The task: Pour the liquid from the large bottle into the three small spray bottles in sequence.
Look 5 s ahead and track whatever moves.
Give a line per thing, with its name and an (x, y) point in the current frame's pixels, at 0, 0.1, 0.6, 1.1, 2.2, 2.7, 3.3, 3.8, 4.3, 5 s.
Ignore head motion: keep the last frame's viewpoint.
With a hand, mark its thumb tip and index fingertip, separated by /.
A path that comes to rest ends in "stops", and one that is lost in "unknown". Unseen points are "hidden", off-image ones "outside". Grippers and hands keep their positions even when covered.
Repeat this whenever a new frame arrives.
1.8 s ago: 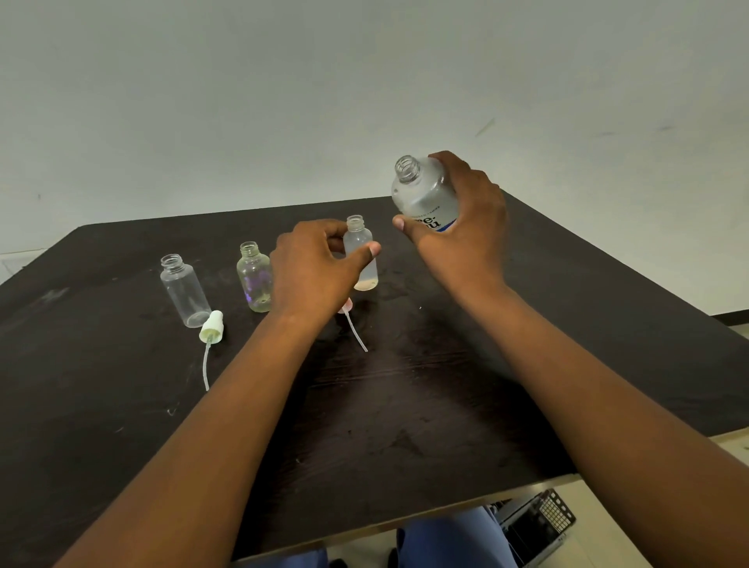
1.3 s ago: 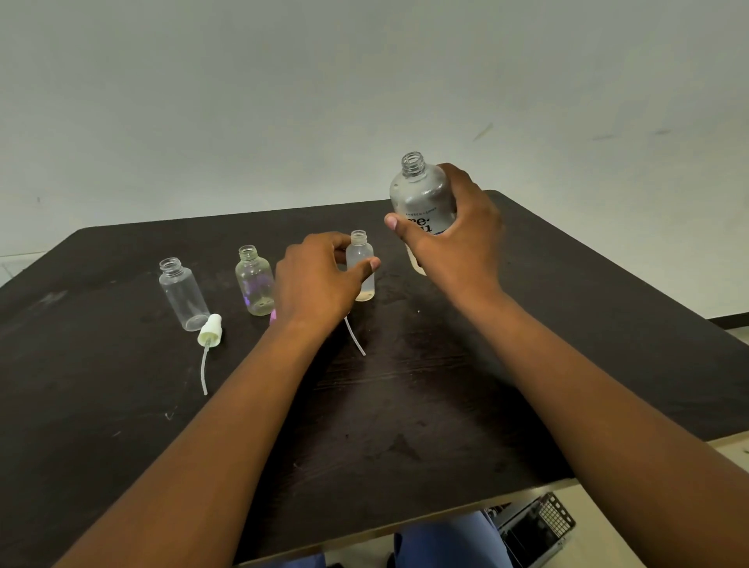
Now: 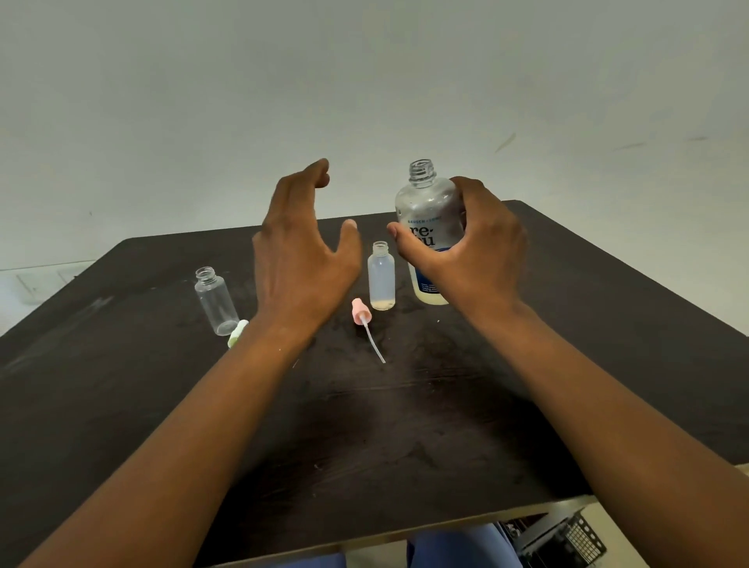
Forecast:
large clear bottle with blue label: (432, 237) (429, 235) (409, 251) (404, 256) (417, 230) stops
small yellowish clear spray bottle: hidden hidden (278, 283) (281, 284) (344, 288) (349, 294) (347, 293) (350, 295) stops
left hand: (353, 220)/(325, 163) (322, 222)/(292, 173) (291, 268)/(269, 272) (295, 275)/(282, 281) (360, 277)/(345, 258) (365, 286)/(349, 262) (367, 288)/(345, 261) (371, 290)/(352, 262) stops
right hand: (392, 218)/(442, 195) (391, 216)/(440, 195) (371, 231)/(418, 211) (367, 236)/(414, 218) (378, 244)/(417, 189) (380, 255)/(407, 188) (384, 256)/(400, 190) (395, 252)/(398, 193) (400, 251)/(395, 194) (411, 259)/(395, 196)

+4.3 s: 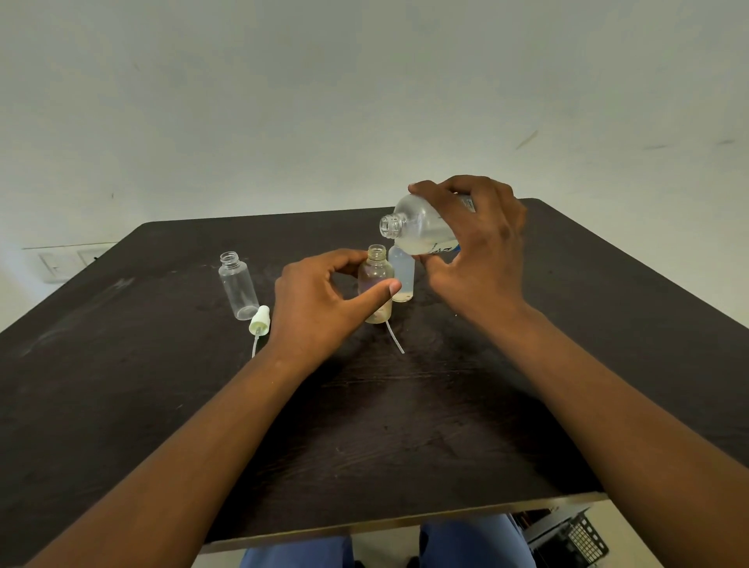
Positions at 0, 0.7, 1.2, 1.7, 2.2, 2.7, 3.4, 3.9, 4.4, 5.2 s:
right hand: (424, 243)/(423, 185) (435, 251)/(422, 188) (438, 252)/(421, 187) (439, 252)/(422, 188) (442, 251)/(421, 188) stops

